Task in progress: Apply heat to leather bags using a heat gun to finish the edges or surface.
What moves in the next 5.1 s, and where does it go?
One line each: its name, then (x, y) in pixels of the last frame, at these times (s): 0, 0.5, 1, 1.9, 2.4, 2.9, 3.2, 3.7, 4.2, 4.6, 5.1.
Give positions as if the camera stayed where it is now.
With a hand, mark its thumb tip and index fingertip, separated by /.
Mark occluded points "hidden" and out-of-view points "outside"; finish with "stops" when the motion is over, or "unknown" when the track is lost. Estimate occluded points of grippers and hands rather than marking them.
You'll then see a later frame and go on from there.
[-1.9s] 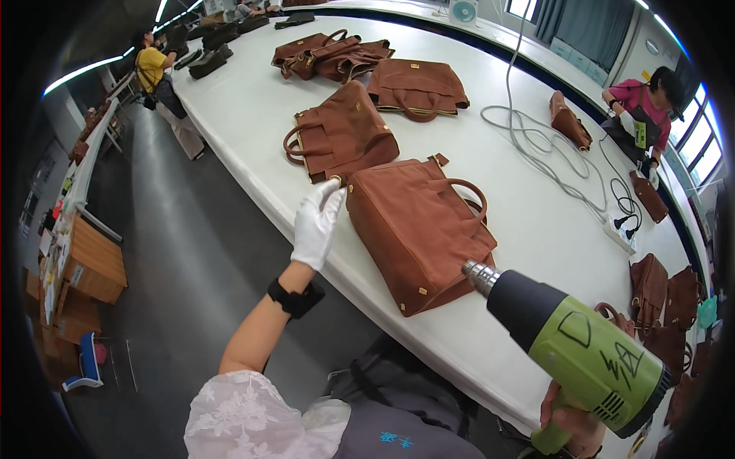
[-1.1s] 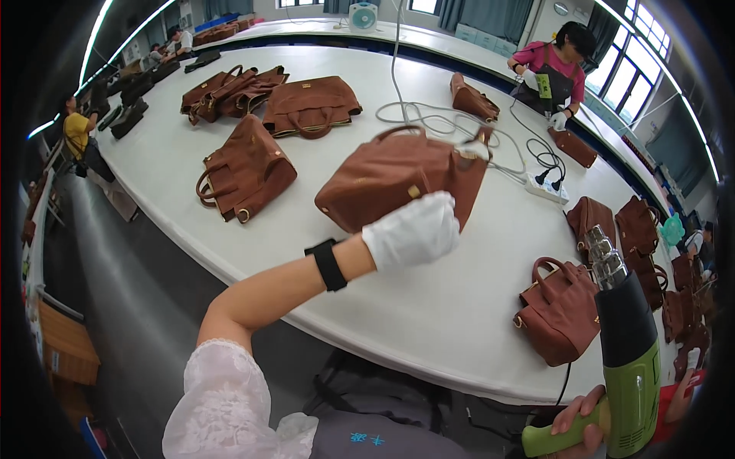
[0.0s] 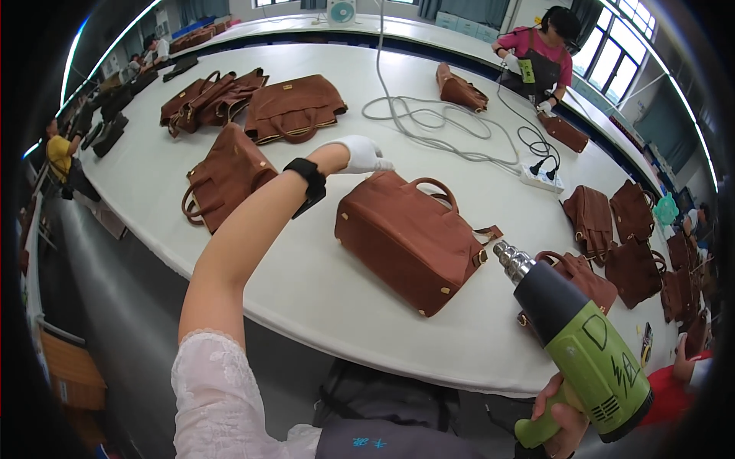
green and black heat gun: (580, 344) (584, 372) (598, 362) (517, 341) (507, 346) (546, 344) (574, 356) (494, 366) (532, 353) (532, 388) (545, 379)
brown leather handbag: (408, 241) (400, 242) (398, 187) (389, 232) (391, 236) (435, 252) (429, 232) (391, 245) (389, 259) (363, 260) (371, 257)
left hand: (388, 167)/(368, 160) (426, 186)/(421, 181) (432, 99)/(420, 101) (379, 113)/(372, 118) (388, 119)/(382, 124) (397, 135)/(400, 135) (364, 81)/(376, 77) (358, 113)/(369, 107) (387, 135)/(389, 133) (393, 207)/(400, 209) (395, 186)/(405, 193)
right hand: (554, 410)/(556, 371) (562, 422)/(554, 404) (568, 425)/(578, 390) (501, 395)/(499, 357) (498, 401)/(491, 367) (518, 405)/(520, 370) (551, 417)/(549, 382) (483, 423)/(480, 407) (518, 411)/(513, 377) (515, 432)/(513, 406) (516, 430)/(520, 406)

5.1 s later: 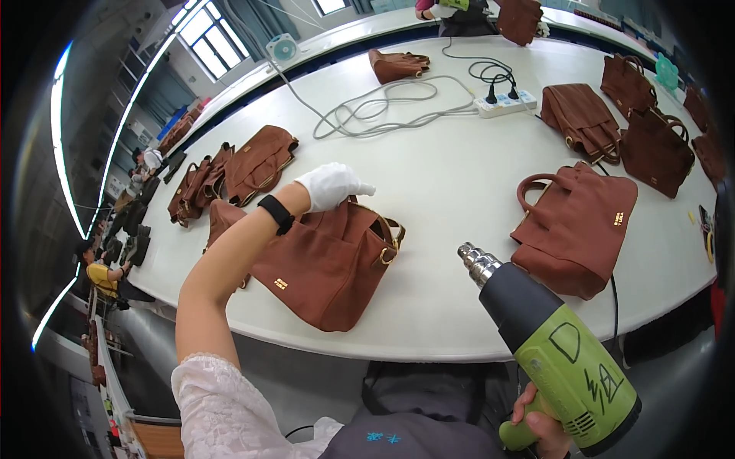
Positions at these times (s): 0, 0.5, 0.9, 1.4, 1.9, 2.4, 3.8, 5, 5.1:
green and black heat gun: (557, 344) (557, 338) (506, 334) (482, 335) (498, 326) (520, 326) (551, 363) hidden hidden
brown leather handbag: (322, 266) (325, 213) (326, 253) (329, 257) (334, 263) (291, 250) (295, 281) hidden hidden
left hand: (338, 192)/(352, 194) (286, 262)/(288, 258) (302, 319)/(301, 312) (297, 323)/(298, 311) (281, 310)/(278, 306) (241, 279)/(239, 272) (197, 238)/(195, 231) unknown
right hand: (521, 419)/(529, 385) (533, 404)/(521, 392) (495, 404)/(495, 370) (476, 402)/(483, 375) (483, 400)/(485, 368) (509, 395)/(503, 363) (528, 443)/(521, 409) unknown

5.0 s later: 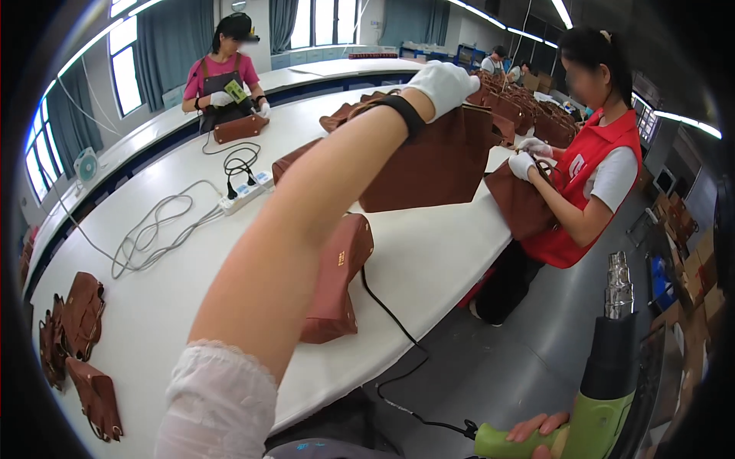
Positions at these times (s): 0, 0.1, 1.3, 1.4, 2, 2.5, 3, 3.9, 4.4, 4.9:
green and black heat gun: (605, 384) (605, 378) (475, 396) (467, 397) (365, 371) (306, 357) (288, 344) (364, 334) (297, 366) (266, 391)
brown leather handbag: (427, 158) (451, 176) (378, 230) stops
brown leather handbag: (336, 279) (336, 279) (243, 300) (217, 307) (166, 383) (173, 397) (169, 400) (170, 388) (178, 402) (153, 404)
left hand: (457, 88)/(464, 82) (465, 118)/(472, 113) (211, 276)/(209, 269) (189, 281)/(187, 274) (214, 445)/(206, 426) (216, 443)/(197, 436) (215, 440)/(198, 436) (216, 442)/(198, 436) (203, 455)/(196, 458) outside/(166, 454)
right hand: (531, 456)/(554, 427) (528, 451)/(548, 422) outside/(439, 447) outside/(431, 445) (366, 451)/(361, 404) (336, 413)/(321, 376) (326, 394)/(312, 373) (407, 396)/(392, 380) (318, 429)/(312, 400) (301, 442)/(284, 416)

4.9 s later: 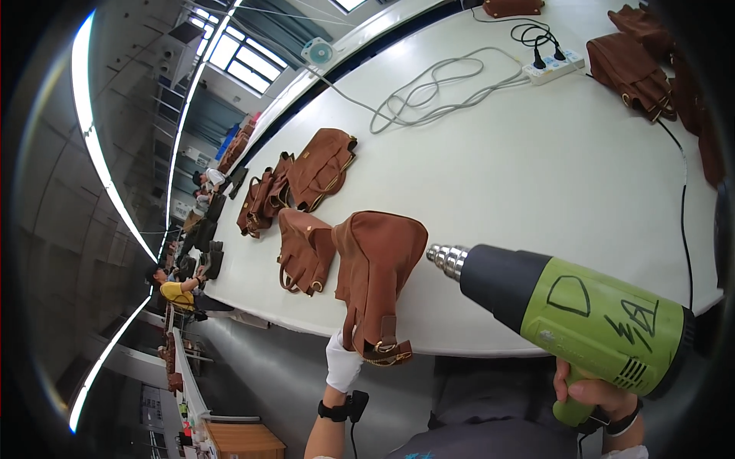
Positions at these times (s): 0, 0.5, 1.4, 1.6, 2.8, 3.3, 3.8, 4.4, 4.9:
green and black heat gun: (563, 310) (544, 308) (512, 287) (472, 271) (557, 326) (579, 327) (557, 343) (545, 339) (539, 345)
brown leather handbag: (377, 275) (366, 262) (386, 261) (382, 271) (379, 280) (375, 278) (342, 268) (349, 267) (335, 281)
left hand: (367, 341)/(361, 332) (360, 339)/(353, 327) (419, 327)/(408, 338) (418, 330)/(413, 339) (339, 316)/(336, 335) (334, 313)/(331, 331) (314, 312)/(319, 321) (312, 310)/(315, 328) (324, 299)/(329, 302)
right hand: (568, 391)/(564, 348) (553, 390)/(548, 358) (535, 371)/(528, 318) (498, 369)/(495, 315) (553, 397)/(558, 367) (559, 405)/(571, 380) (542, 411)/(555, 382) (554, 399)/(564, 370) (406, 286)/(433, 263)

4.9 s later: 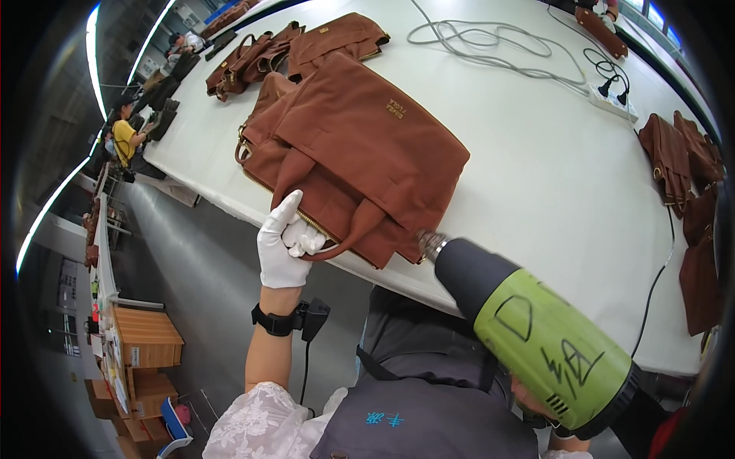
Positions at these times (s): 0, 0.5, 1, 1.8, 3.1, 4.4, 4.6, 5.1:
green and black heat gun: (528, 327) (584, 294) (579, 292) (570, 320) (551, 262) (670, 290) (643, 277) (528, 182)
brown leather handbag: (358, 158) (378, 155) (377, 181) (390, 184) (348, 127) (395, 147) (389, 167) (361, 196)
left hand: (330, 176)/(339, 183) (302, 191)/(295, 216) (309, 200)/(309, 211) (417, 254)/(416, 257) (246, 133)/(281, 121) (250, 168)/(301, 126) (286, 201)/(332, 163) (292, 232)/(328, 196)
right hand: (422, 203)/(450, 191) (544, 352)/(560, 329) (543, 361)/(551, 327) (544, 384)/(545, 351) (529, 355)/(526, 312) (625, 407)/(640, 341) (601, 403)/(610, 333) (528, 332)/(526, 244)

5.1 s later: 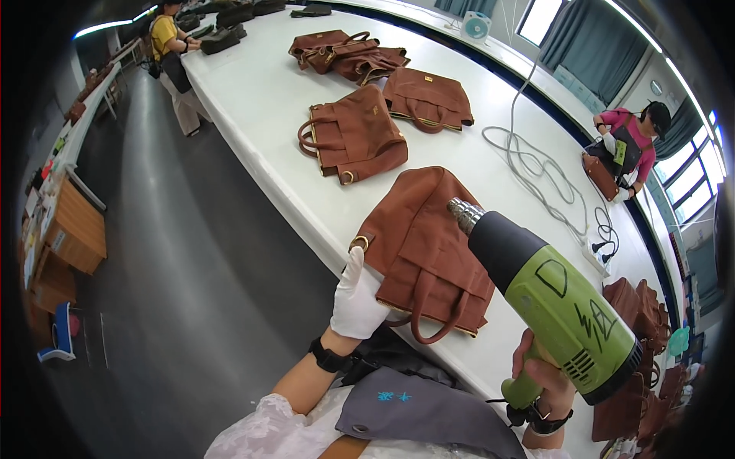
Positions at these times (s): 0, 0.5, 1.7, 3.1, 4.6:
green and black heat gun: (548, 293) (554, 286) (549, 360) (542, 341) (540, 354)
brown leather handbag: (425, 250) (426, 249) (412, 248) (387, 238) (394, 238)
left hand: (354, 249)/(390, 234) (346, 255)/(373, 238) (395, 298)/(394, 269) (361, 286)/(359, 251) (373, 280)/(375, 245)
right hand: (527, 368)/(530, 323) (539, 354)/(541, 315) (522, 408)/(530, 380) (528, 398)/(523, 377) (534, 407)/(530, 382)

